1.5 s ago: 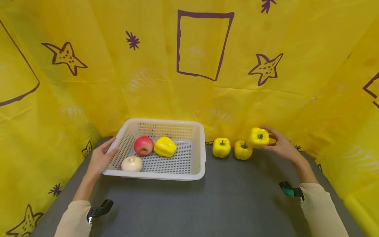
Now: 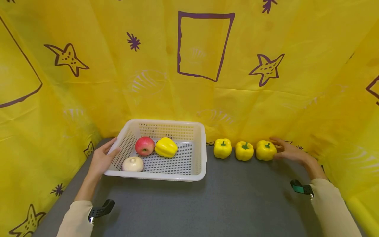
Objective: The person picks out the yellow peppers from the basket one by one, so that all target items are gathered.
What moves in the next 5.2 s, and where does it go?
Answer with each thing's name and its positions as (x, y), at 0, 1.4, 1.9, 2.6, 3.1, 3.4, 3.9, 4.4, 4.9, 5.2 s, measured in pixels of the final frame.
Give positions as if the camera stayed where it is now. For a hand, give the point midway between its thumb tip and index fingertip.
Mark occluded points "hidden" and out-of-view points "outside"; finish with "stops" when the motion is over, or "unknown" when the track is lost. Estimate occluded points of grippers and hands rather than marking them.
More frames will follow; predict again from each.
right hand: (271, 147) (229, 135) (207, 135) (181, 136) (173, 137) (167, 138) (160, 140) (157, 144) (159, 144) (160, 140)

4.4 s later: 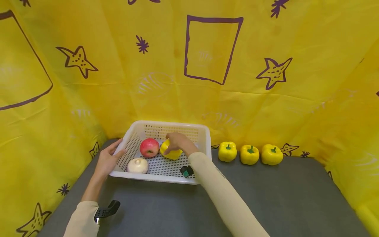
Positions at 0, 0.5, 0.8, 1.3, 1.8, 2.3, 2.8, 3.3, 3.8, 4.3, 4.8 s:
yellow bell pepper: (171, 149) (172, 148) (172, 145) (179, 141) (190, 137) (207, 132) (223, 135) (250, 133) (266, 137) (286, 138) (296, 146)
right hand: (162, 146) (165, 145) (166, 142) (177, 140) (187, 137) (204, 133) (222, 135) (249, 133) (265, 137) (287, 138) (297, 146)

